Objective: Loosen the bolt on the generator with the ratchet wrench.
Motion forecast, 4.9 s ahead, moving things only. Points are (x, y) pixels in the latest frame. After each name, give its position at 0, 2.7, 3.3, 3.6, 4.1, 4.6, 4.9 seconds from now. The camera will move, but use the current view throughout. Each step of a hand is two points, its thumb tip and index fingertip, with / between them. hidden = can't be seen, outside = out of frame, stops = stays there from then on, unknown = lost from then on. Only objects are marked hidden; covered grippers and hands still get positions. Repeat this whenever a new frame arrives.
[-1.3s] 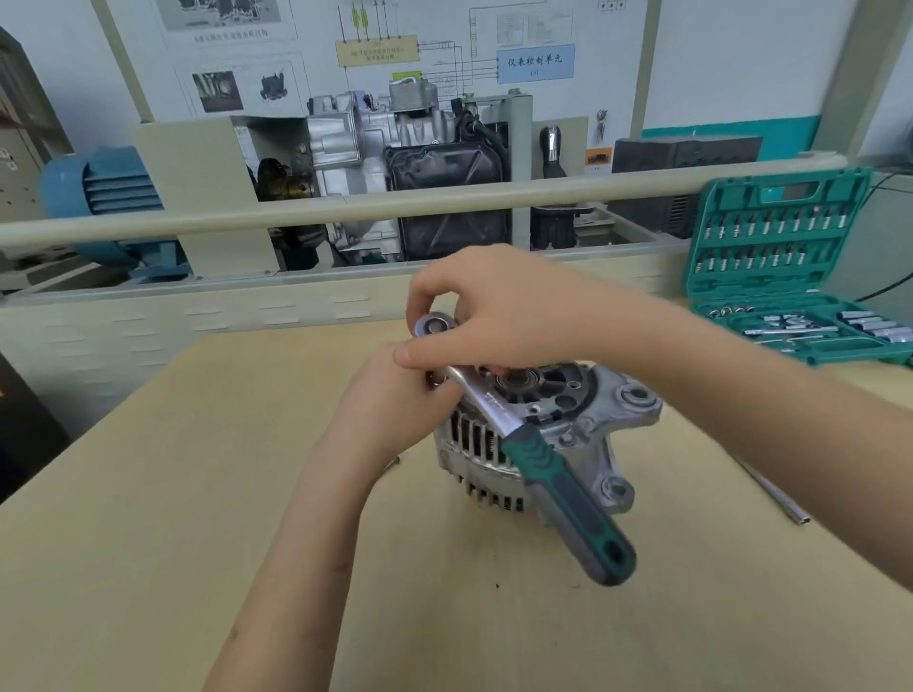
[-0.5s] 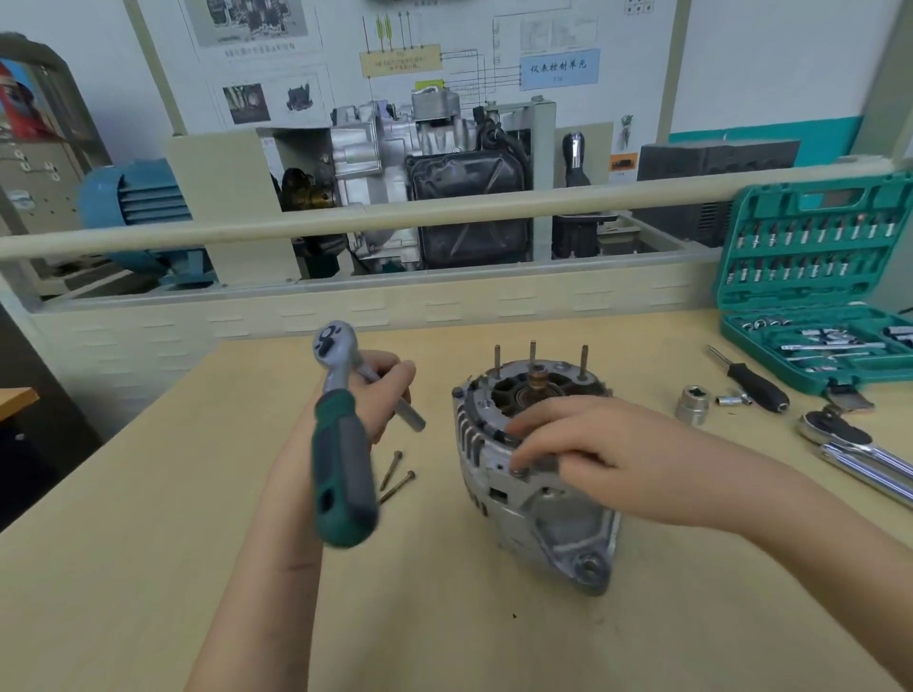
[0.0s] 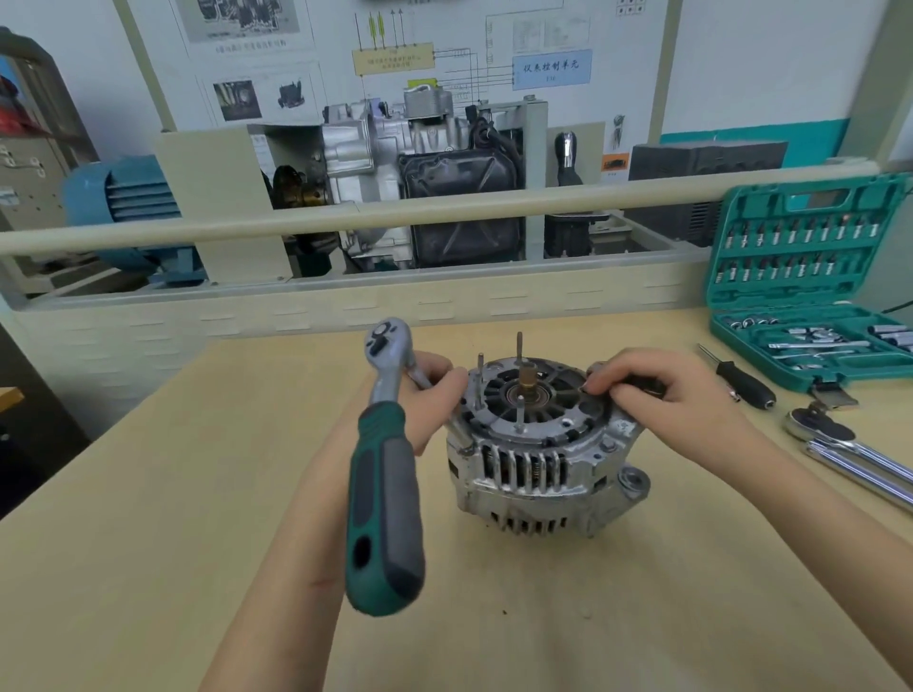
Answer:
ratchet wrench with green and grey handle: (384, 401) (588, 319) (575, 300) (587, 300) (591, 314) (564, 301) (615, 316)
left hand: (455, 368)/(459, 401) (502, 387)/(493, 417) (523, 417)/(493, 445) (538, 419)/(493, 451) (523, 424)/(487, 441) (508, 425)/(496, 433) (531, 435)/(495, 434)
right hand: (610, 387)/(580, 391) (522, 307)/(461, 326) (538, 289)/(479, 321) (548, 293)/(494, 315) (519, 335)/(504, 315) (522, 306)/(479, 324) (530, 340)/(523, 322)

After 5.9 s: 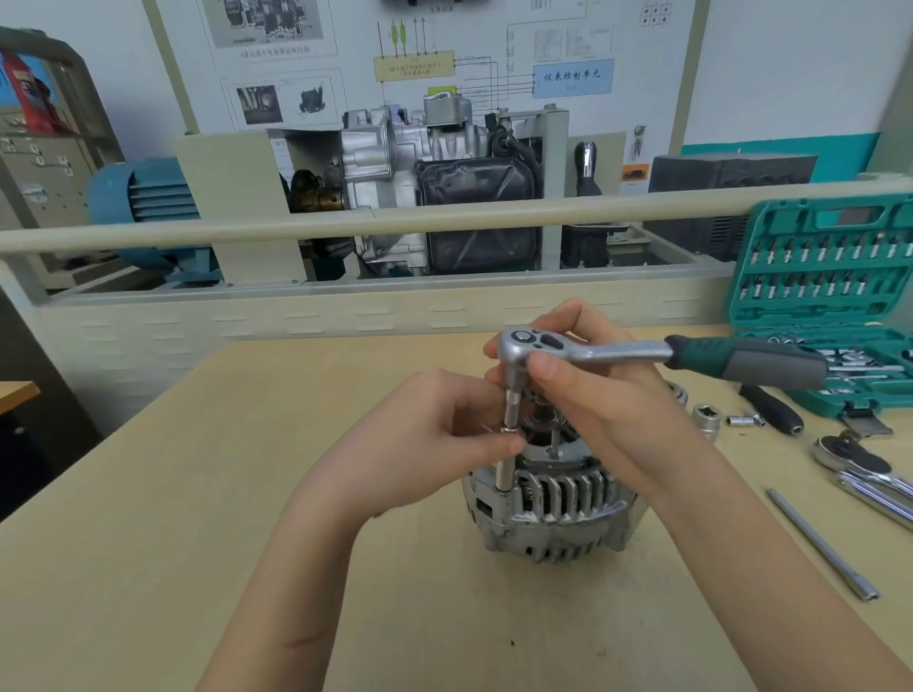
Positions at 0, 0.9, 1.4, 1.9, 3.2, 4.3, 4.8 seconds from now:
ratchet wrench with green and grey handle: (635, 351) (616, 344) (583, 318) (623, 339) (580, 316) (575, 315) (584, 310)
left hand: (525, 437)/(502, 446) (522, 442)/(501, 440) (527, 427)/(506, 429) (533, 433)/(515, 427) (527, 429)/(495, 428) (527, 447)/(512, 440) (524, 446)/(507, 446)
right hand: (518, 368)/(534, 345) (509, 374)/(510, 353) (527, 326)/(482, 343) (504, 345)/(531, 343) (507, 339)/(496, 336) (530, 329)/(492, 324) (528, 329)/(502, 331)

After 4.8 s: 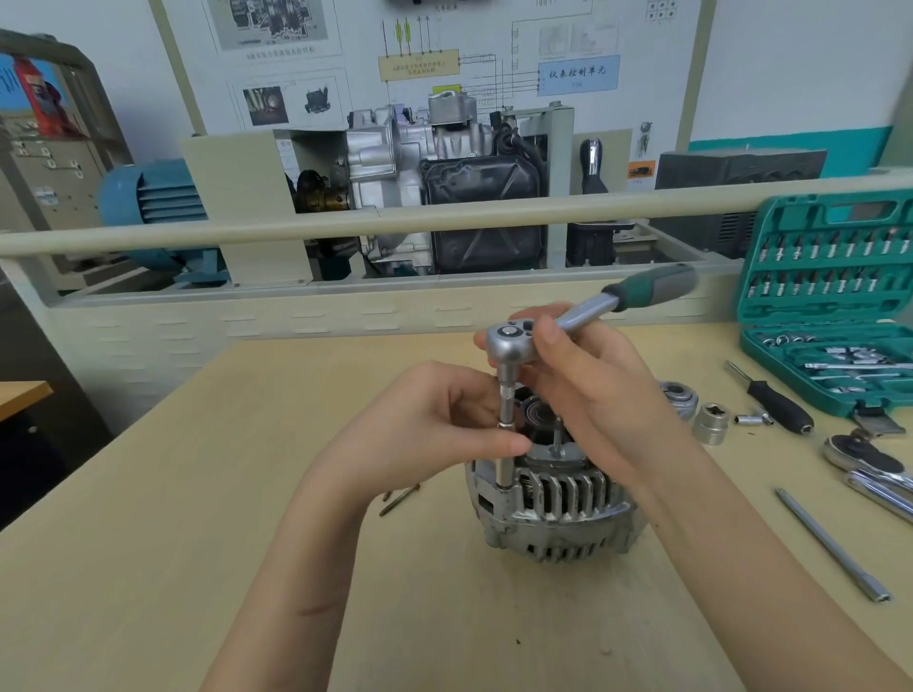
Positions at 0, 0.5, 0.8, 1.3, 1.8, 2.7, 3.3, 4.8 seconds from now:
ratchet wrench with green and grey handle: (588, 310) (550, 302) (591, 313) (597, 309) (555, 304) (596, 313) (572, 318) (590, 327)
left hand: (528, 446)/(512, 446) (532, 440)/(513, 430) (545, 440)/(515, 436) (551, 443)/(553, 411) (539, 444)/(536, 436) (554, 439)/(551, 426) (475, 304)/(480, 320) (443, 351)/(503, 433)
right hand: (532, 329)/(506, 331) (540, 319)/(501, 315) (542, 318)/(523, 303) (543, 315)/(538, 317) (557, 299)/(509, 314) (541, 306)/(542, 328) (524, 312)/(486, 328) (473, 350)/(472, 332)

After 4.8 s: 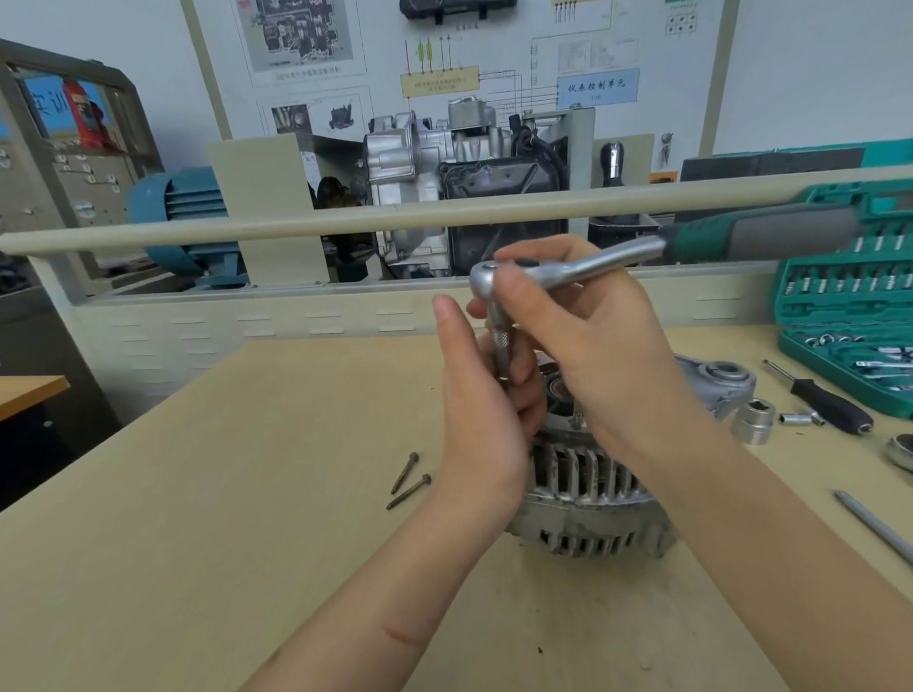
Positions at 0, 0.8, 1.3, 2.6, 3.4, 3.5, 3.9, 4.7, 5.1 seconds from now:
ratchet wrench with green and grey handle: (628, 254) (618, 246) (657, 256) (623, 279) (569, 283) (585, 285) (621, 277) (652, 270) (697, 273)
left hand: (458, 293)/(525, 389) (465, 275)/(557, 399) (483, 295)/(547, 402) (520, 305)/(592, 406) (606, 429)/(593, 431) (622, 433)/(594, 430) (594, 427)/(616, 409) (638, 430)/(662, 403) (644, 419)/(671, 413)
right hand: (492, 277)/(490, 269) (546, 249)/(493, 296) (507, 286)/(511, 300) (535, 270)/(521, 250) (571, 310)/(509, 268) (563, 324)/(514, 269) (573, 310)/(545, 276) (655, 318)/(588, 256) (657, 308)/(606, 253)

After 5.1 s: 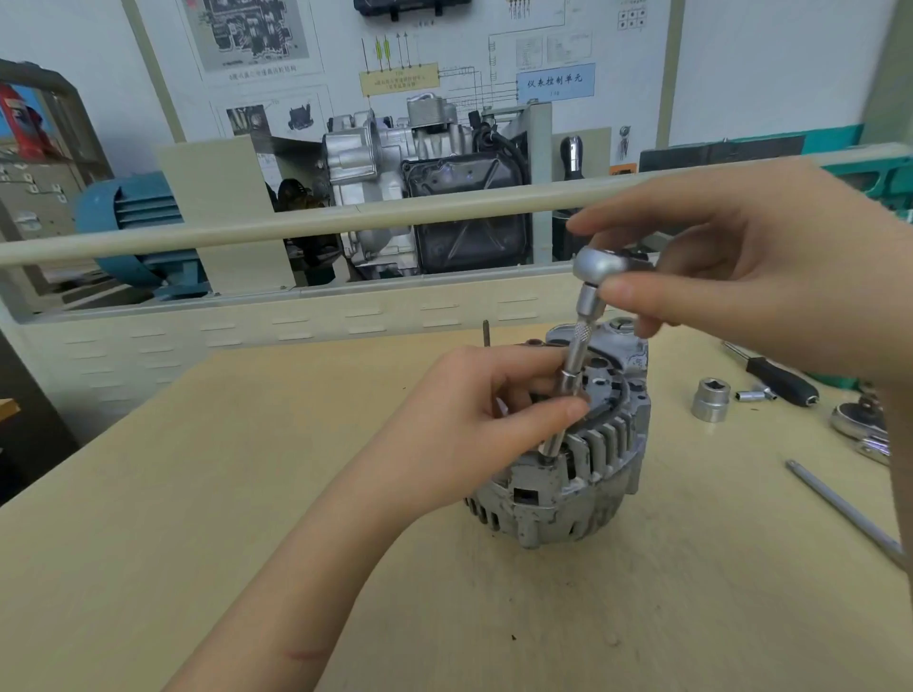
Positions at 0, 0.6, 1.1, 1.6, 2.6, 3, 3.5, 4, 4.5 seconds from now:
ratchet wrench with green and grey handle: (631, 260) (579, 271) (560, 225) (536, 259) (483, 264) (474, 264) (449, 265) (620, 294) (478, 262)
left hand: (595, 404)/(619, 396) (562, 408)/(566, 385) (532, 393)/(549, 387) (491, 389)/(511, 380) (504, 405)/(517, 388) (492, 391)/(482, 391) (495, 391)/(460, 400) (508, 402)/(462, 397) (513, 391)/(467, 398)
right hand: (588, 294)/(541, 243) (520, 323)/(510, 260) (440, 269)/(425, 248) (412, 291)/(416, 256) (445, 298)/(416, 277) (425, 284)/(440, 278) (402, 286)/(449, 283) (427, 297)/(485, 272) (410, 297)/(452, 277)

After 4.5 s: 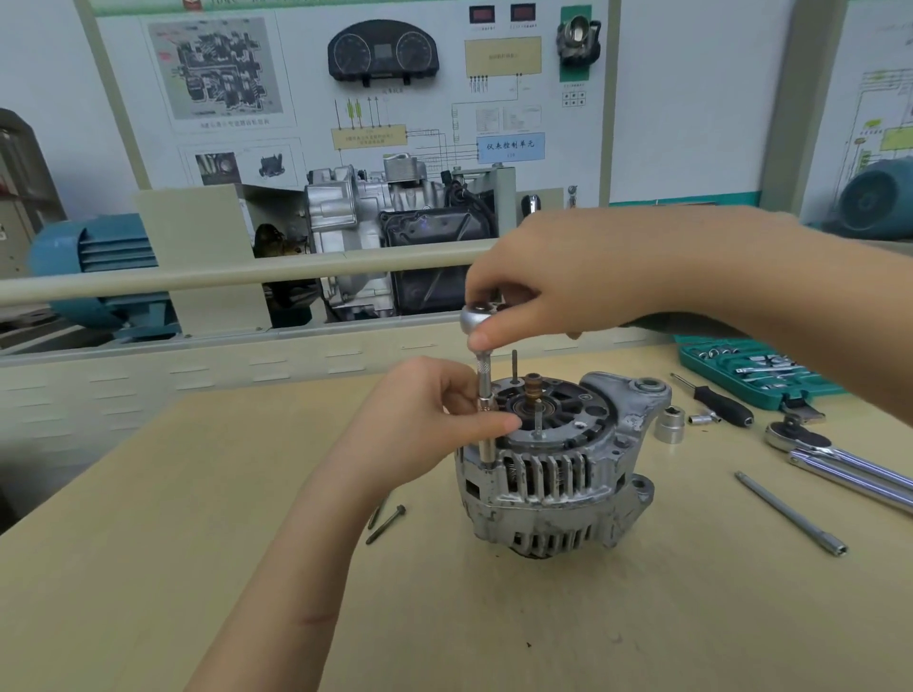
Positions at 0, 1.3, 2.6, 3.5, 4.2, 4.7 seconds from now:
ratchet wrench with green and grey handle: (496, 311) (515, 307) (490, 309) (484, 311) (462, 311) (470, 305)
left hand: (526, 417)/(484, 425) (517, 420)/(511, 423) (526, 412)/(469, 422) (515, 414)/(506, 420) (497, 410)/(458, 426) (493, 410)/(463, 417)
right hand: (448, 340)/(472, 323) (458, 344)/(454, 327) (451, 340)/(503, 324) (435, 345)/(481, 326) (410, 346)/(456, 325) (423, 337)/(434, 307)

